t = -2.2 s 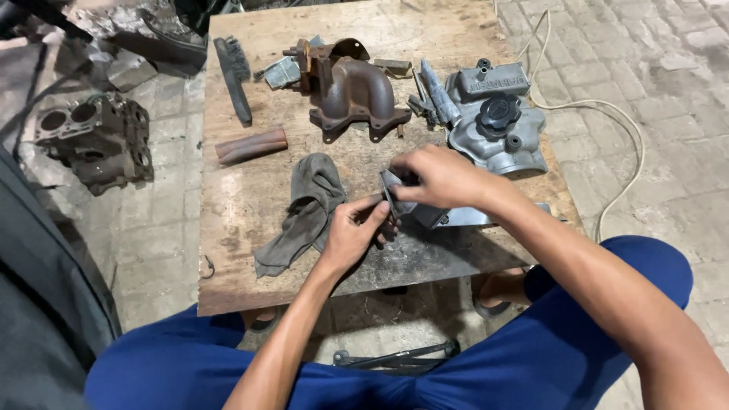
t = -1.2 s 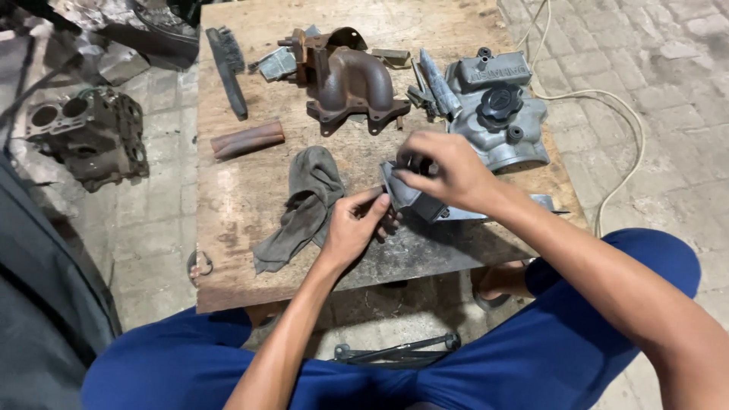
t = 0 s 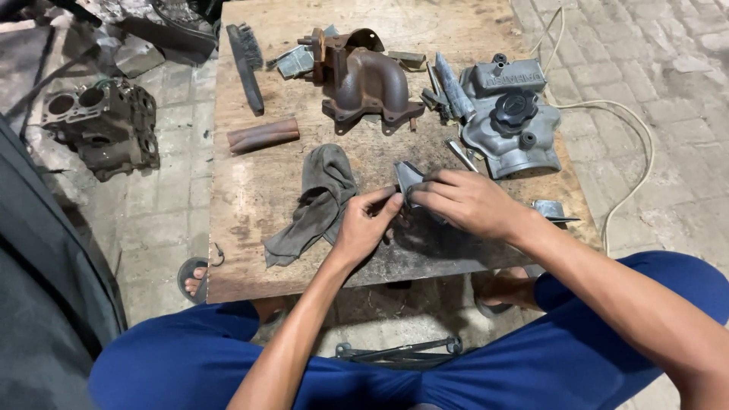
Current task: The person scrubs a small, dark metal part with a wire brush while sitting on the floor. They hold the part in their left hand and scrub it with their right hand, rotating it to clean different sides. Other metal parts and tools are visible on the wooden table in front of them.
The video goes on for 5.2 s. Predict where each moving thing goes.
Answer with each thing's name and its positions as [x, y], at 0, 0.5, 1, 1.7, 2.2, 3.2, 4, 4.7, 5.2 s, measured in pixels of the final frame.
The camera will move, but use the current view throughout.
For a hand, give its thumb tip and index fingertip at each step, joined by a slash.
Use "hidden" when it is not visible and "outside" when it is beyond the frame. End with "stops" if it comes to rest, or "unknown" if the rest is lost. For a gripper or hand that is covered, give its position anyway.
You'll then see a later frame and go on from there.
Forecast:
grey metal engine mount bracket: [415, 191] [417, 192] [415, 192] [430, 199] [428, 199] [423, 195] stops
small dark piece of sandpaper: [415, 194] [418, 194] [426, 189] [448, 170] [433, 167] [434, 188] [427, 185] stops
right hand: [429, 204]/[413, 195] [427, 217]/[419, 206] [427, 208]/[420, 201] [439, 172]/[434, 169] [432, 176]/[418, 149] [411, 202]/[425, 181] [412, 194]/[428, 185] [412, 203]/[428, 187] [413, 199]/[421, 187]

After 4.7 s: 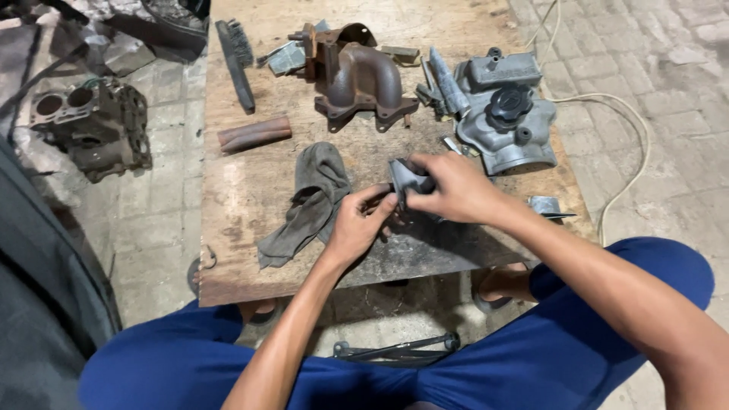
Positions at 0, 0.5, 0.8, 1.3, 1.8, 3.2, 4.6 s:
right hand: [406, 200]/[421, 184] [406, 196]/[415, 184] [406, 198]/[415, 184] [412, 192]/[411, 179] [418, 209]/[414, 178] [417, 211]/[408, 180] [419, 203]/[410, 176]

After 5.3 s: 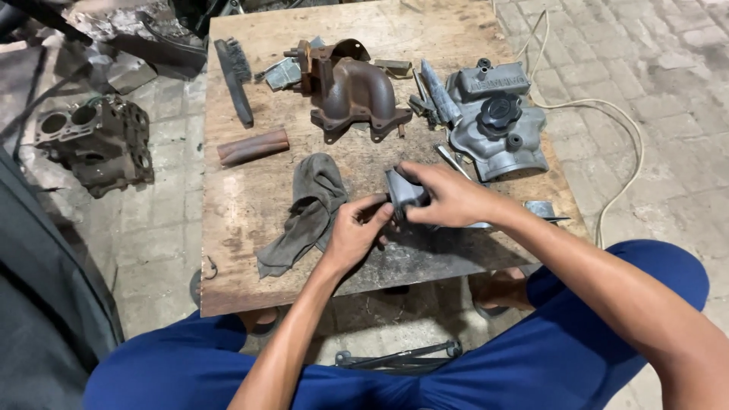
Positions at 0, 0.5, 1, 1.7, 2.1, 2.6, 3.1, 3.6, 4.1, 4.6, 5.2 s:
small dark piece of sandpaper: [420, 202] [421, 207] [417, 201] [416, 199] [415, 197] [417, 198] [409, 167] [413, 194] stops
right hand: [414, 210]/[404, 187] [414, 218]/[400, 187] [410, 215]/[401, 188] [414, 208]/[401, 179] [412, 211]/[397, 182] [413, 210]/[397, 187] [409, 165]/[399, 155] [414, 204]/[406, 191] [405, 207]/[409, 185] [408, 209]/[405, 189] [410, 207]/[405, 190]

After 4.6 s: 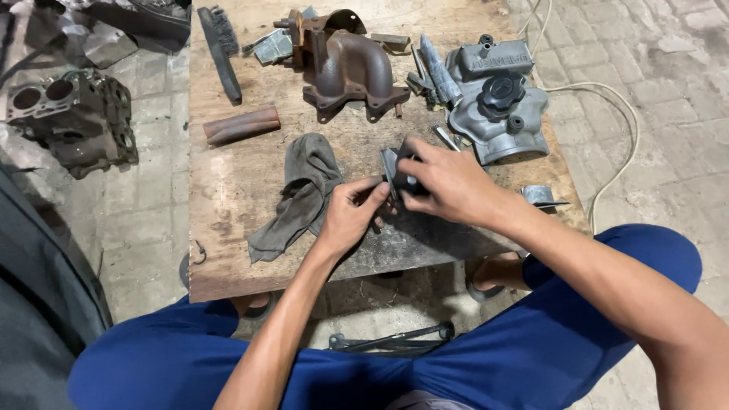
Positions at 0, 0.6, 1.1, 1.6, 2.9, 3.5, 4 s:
grey metal engine mount bracket: [403, 182] [408, 184] [405, 183] [410, 182] [411, 184] [414, 192] [417, 191]
small dark piece of sandpaper: [407, 181] [408, 180] [405, 172] [413, 176] [413, 178] [411, 169] [412, 165]

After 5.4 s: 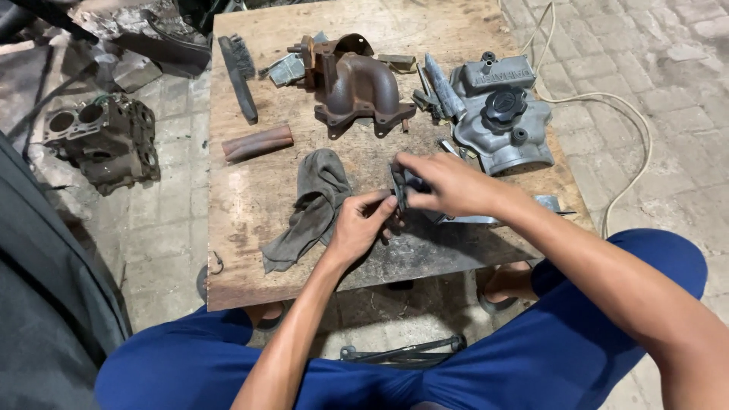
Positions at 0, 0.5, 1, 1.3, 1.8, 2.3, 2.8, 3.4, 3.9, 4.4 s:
small dark piece of sandpaper: [412, 181] [412, 180] [411, 183] [412, 183] [411, 184] [414, 183] [411, 187] [409, 169] [434, 157] [415, 184]
right hand: [413, 199]/[393, 162] [416, 192]/[397, 169] [414, 195]/[399, 172] [415, 195]/[398, 171] [415, 196]/[399, 170] [418, 193]/[396, 166] [417, 205]/[399, 165] [405, 182]/[399, 161] [431, 160]/[425, 148] [414, 191]/[417, 186]

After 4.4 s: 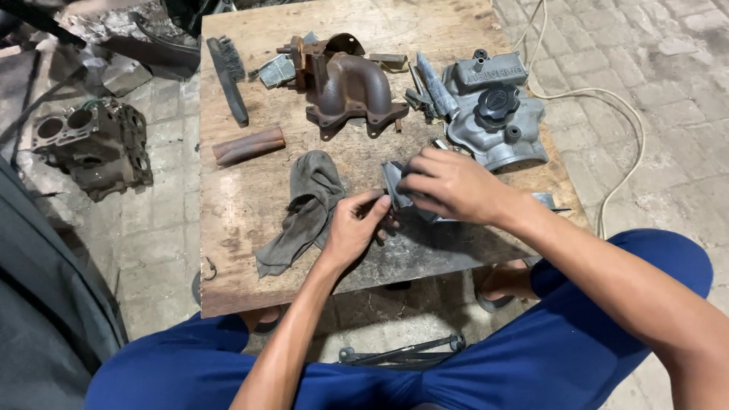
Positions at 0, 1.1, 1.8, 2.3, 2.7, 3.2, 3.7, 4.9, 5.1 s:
small dark piece of sandpaper: [410, 184] [413, 188] [414, 190] [411, 182] [414, 179] [419, 180] [414, 186] [419, 186] [430, 180]
right hand: [409, 192]/[412, 186] [418, 204]/[411, 197] [416, 211]/[410, 201] [416, 199]/[412, 193] [415, 201]/[407, 190] [422, 189]/[416, 181] [412, 209]/[409, 199] [417, 205]/[413, 201] [425, 183]/[418, 177]

